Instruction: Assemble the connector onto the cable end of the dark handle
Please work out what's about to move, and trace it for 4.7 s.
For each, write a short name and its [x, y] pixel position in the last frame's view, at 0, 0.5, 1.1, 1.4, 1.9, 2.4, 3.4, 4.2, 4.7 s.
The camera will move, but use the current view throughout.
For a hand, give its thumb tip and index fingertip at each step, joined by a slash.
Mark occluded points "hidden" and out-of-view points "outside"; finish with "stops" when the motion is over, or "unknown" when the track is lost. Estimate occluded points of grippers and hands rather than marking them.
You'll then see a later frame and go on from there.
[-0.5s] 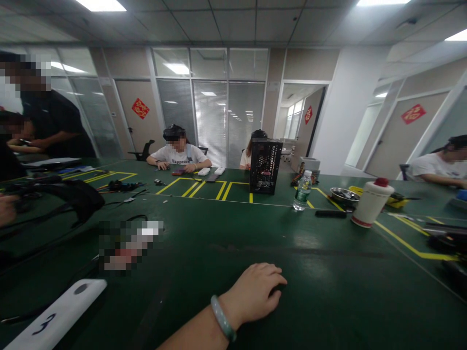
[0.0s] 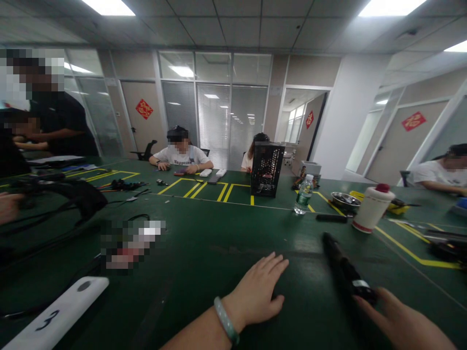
left hand: [285, 301]/[291, 264] [276, 295]/[278, 254] [264, 279]/[264, 269] [258, 283]/[262, 272] [263, 276]/[264, 269] [262, 274]/[263, 268] [263, 276]/[266, 274] [269, 280]/[269, 279] [269, 277]/[269, 275]

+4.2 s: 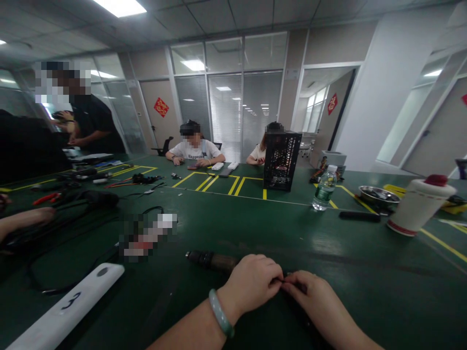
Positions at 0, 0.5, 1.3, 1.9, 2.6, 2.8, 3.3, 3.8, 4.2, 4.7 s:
left hand: [281, 284]/[281, 283] [281, 281]/[281, 278] [277, 280]/[279, 277] [278, 282]/[280, 274] [276, 281]/[279, 275] [276, 280]/[280, 276] [276, 281]/[281, 274] [278, 284]/[281, 276] stops

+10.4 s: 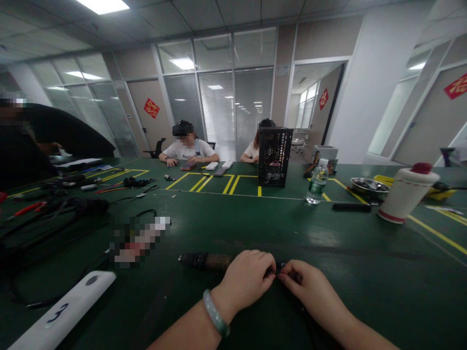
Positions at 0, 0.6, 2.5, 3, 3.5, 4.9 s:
dark cylindrical tool handle with cable: [230, 263] [230, 264] [458, 282] [458, 282] [348, 258] [221, 255]
left hand: [272, 275]/[275, 272] [273, 274]/[275, 272] [284, 297]/[294, 288] [283, 296]/[293, 288] [286, 298]/[299, 275] outside/[358, 349]

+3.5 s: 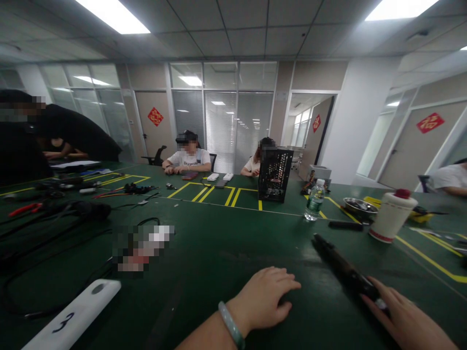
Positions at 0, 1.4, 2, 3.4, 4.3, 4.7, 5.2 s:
dark cylindrical tool handle with cable: [347, 271] [230, 267] [231, 267] [242, 270] stops
left hand: [293, 309]/[304, 287] outside [268, 267]/[275, 253] [276, 288]/[278, 278] [280, 289]/[282, 284] stops
right hand: [354, 298]/[351, 275] [269, 236]/[266, 232] [286, 296]/[285, 290] [301, 288]/[299, 291] [296, 291]/[293, 293] [291, 289]/[288, 290] [290, 291]/[287, 295]

